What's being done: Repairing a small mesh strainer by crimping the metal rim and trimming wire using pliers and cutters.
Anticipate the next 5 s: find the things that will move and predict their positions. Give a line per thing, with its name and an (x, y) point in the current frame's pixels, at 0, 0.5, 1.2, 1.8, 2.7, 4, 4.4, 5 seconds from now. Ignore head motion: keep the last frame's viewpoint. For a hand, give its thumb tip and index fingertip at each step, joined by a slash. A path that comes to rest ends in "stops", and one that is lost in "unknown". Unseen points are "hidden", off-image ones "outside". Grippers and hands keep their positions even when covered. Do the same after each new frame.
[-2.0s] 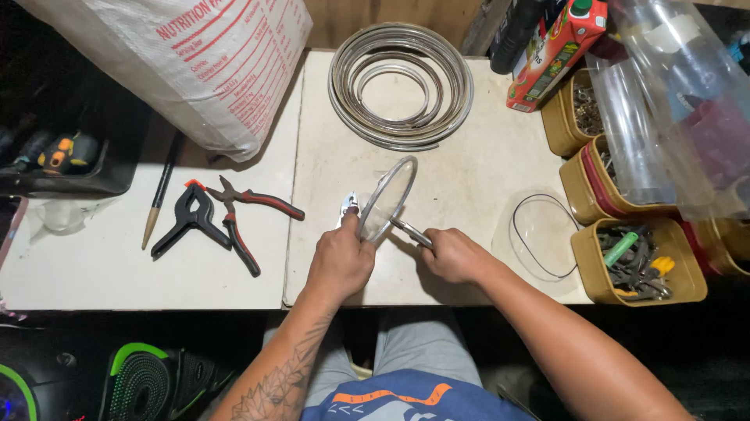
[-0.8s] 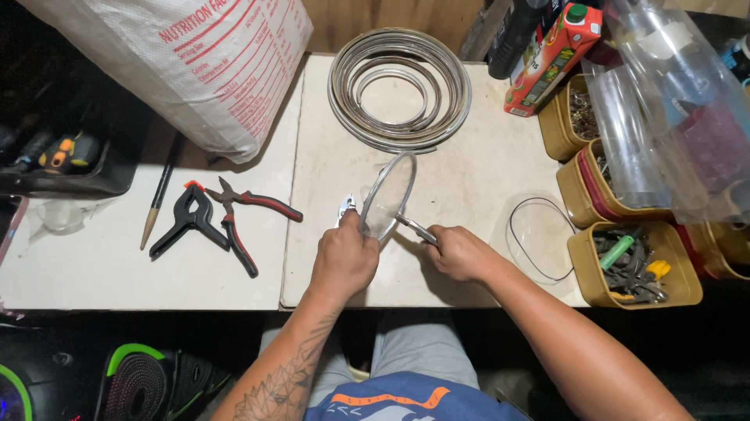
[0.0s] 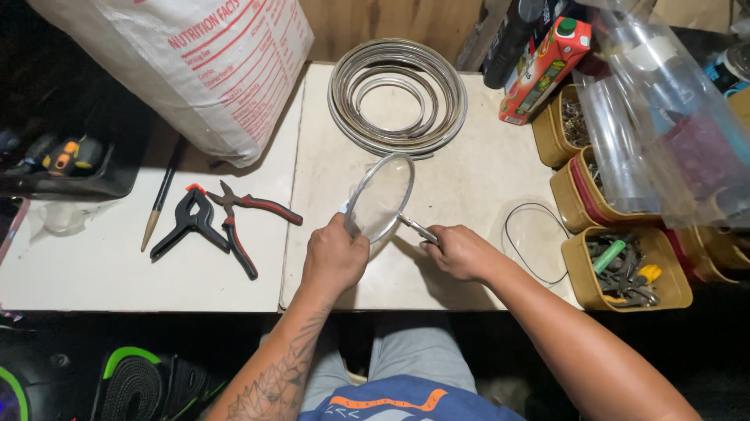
round metal-rimmed strainer screen: (381, 200) (386, 202) (389, 206) (389, 203) (396, 201) (394, 204) (381, 209) (380, 216)
left hand: (354, 239)/(349, 232) (362, 243)/(356, 236) (367, 246)/(362, 241) (364, 242)/(357, 236) (375, 242)/(367, 239) (374, 241)/(367, 236) (384, 243)/(366, 227) (373, 251)/(363, 258)

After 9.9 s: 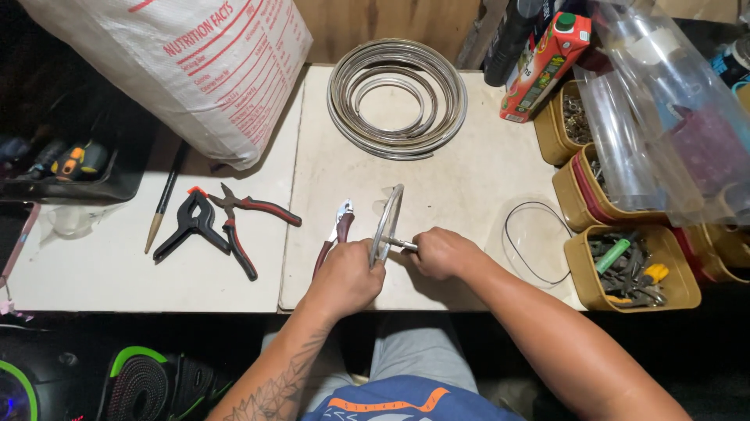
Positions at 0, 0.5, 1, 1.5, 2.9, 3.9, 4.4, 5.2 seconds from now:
round metal-rimmed strainer screen: (387, 227) (382, 224) (383, 229) (385, 231) (384, 230) (371, 230) (359, 238) (357, 234)
silver locking pliers: (411, 247) (416, 245) (415, 248) (412, 251) (411, 245) (428, 251) (480, 228) (524, 237)
left hand: (377, 263)/(370, 267) (373, 255)/(366, 265) (377, 258)/(368, 269) (381, 261)/(372, 274) (379, 253)/(368, 268) (366, 253)/(356, 254) (366, 265)/(353, 267) (357, 257)/(357, 258)
right hand: (415, 254)/(425, 260) (413, 256)/(427, 257) (413, 257)/(424, 258) (413, 259)/(422, 262) (416, 258)/(423, 257) (427, 263)/(437, 259) (464, 218)/(463, 223) (554, 242)/(504, 205)

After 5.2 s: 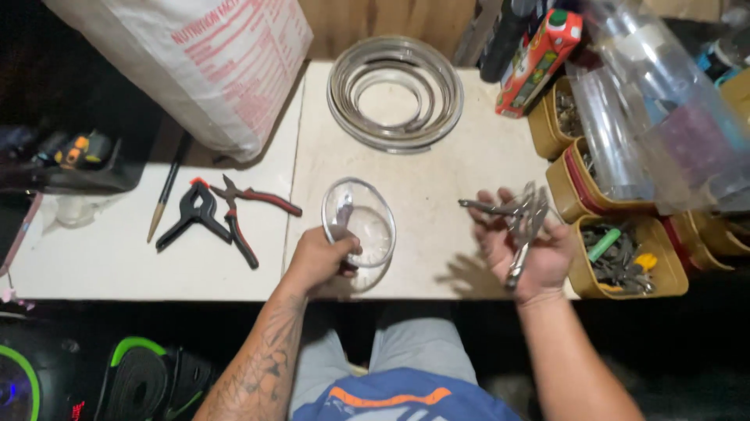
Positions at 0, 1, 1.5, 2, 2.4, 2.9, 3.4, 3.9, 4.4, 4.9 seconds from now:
round metal-rimmed strainer screen: (359, 222) (379, 203) (385, 196) (393, 196) (402, 185) (407, 184) (408, 185) (399, 181) (403, 182) (409, 185)
silver locking pliers: (521, 222) (442, 273) (426, 272) (421, 264) (417, 239) (415, 227) (413, 226) (417, 224) stops
left hand: (359, 244)/(359, 246) (350, 219)/(354, 194) (352, 217)/(365, 188) (361, 212)/(379, 184) (366, 207)/(388, 179) (371, 213)/(391, 191) (370, 218)/(393, 198) (364, 209)/(381, 186) (367, 210)/(383, 186) (375, 218)/(395, 195)
right hand: (550, 226)/(502, 192) (439, 305)/(423, 256) (423, 300)/(411, 247) (417, 286)/(403, 245) (414, 260)/(405, 238) (412, 235)/(407, 224) (408, 236)/(406, 231) (411, 237)/(412, 235) (415, 234)/(416, 231) (418, 231)/(416, 228)

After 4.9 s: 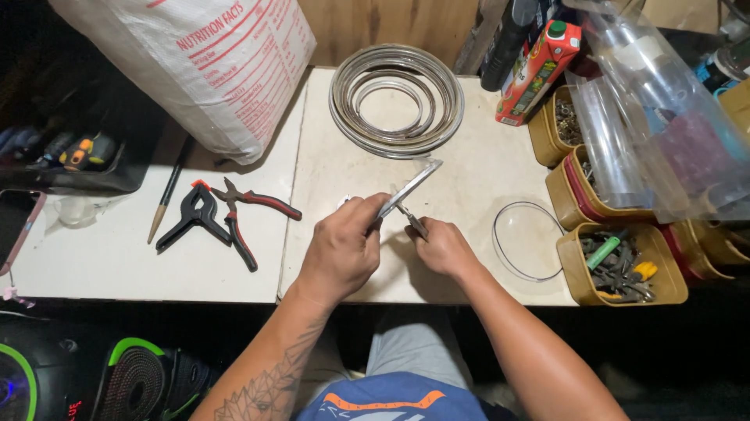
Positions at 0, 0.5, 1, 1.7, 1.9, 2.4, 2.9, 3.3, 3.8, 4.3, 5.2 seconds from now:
round metal-rimmed strainer screen: (407, 191) (406, 193) (417, 237) (427, 243) (428, 243) (362, 185) (373, 209) stops
silver locking pliers: (418, 227) (417, 229) (447, 231) (445, 231) (448, 228) (447, 225) (435, 233) (425, 234) (417, 234) (413, 235) (405, 240)
left hand: (373, 223)/(392, 200) (370, 225)/(392, 205) (393, 281)/(404, 273) (398, 290)/(413, 278) (391, 288)/(404, 273) (336, 220)/(323, 200) (352, 232)/(354, 208) (356, 229)/(353, 201) (357, 229)/(357, 203) (359, 230)/(359, 203) (364, 234)/(367, 207)
right hand: (416, 237)/(414, 233) (419, 238)/(418, 235) (425, 241)/(427, 211) (429, 231)/(433, 228) (430, 228)/(434, 236) (432, 228)/(431, 225) (431, 244)/(440, 253) (421, 244)/(430, 249) (414, 243)/(424, 249) (408, 245)/(418, 249) (405, 254)/(410, 253)

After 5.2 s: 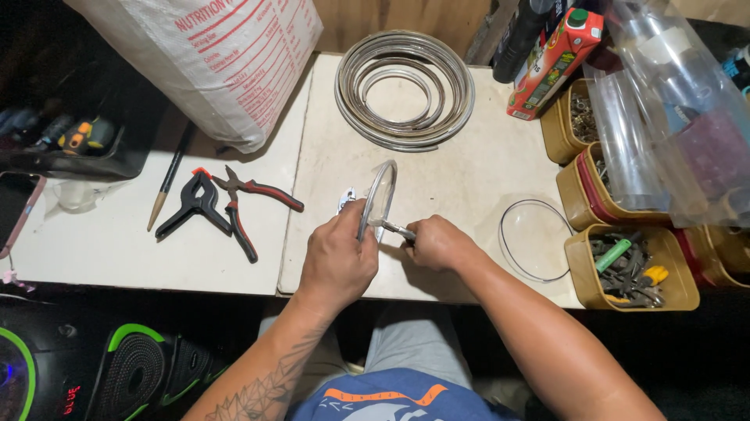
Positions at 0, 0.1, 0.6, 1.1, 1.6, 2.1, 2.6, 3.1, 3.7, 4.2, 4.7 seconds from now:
left hand: (366, 228)/(370, 201) (364, 228)/(366, 202) (356, 227)/(358, 198) (362, 230)/(367, 202) (362, 227)/(365, 198) (360, 228)/(364, 201) (366, 229)/(370, 203) (382, 247)/(348, 202) (368, 249)/(365, 252) stops

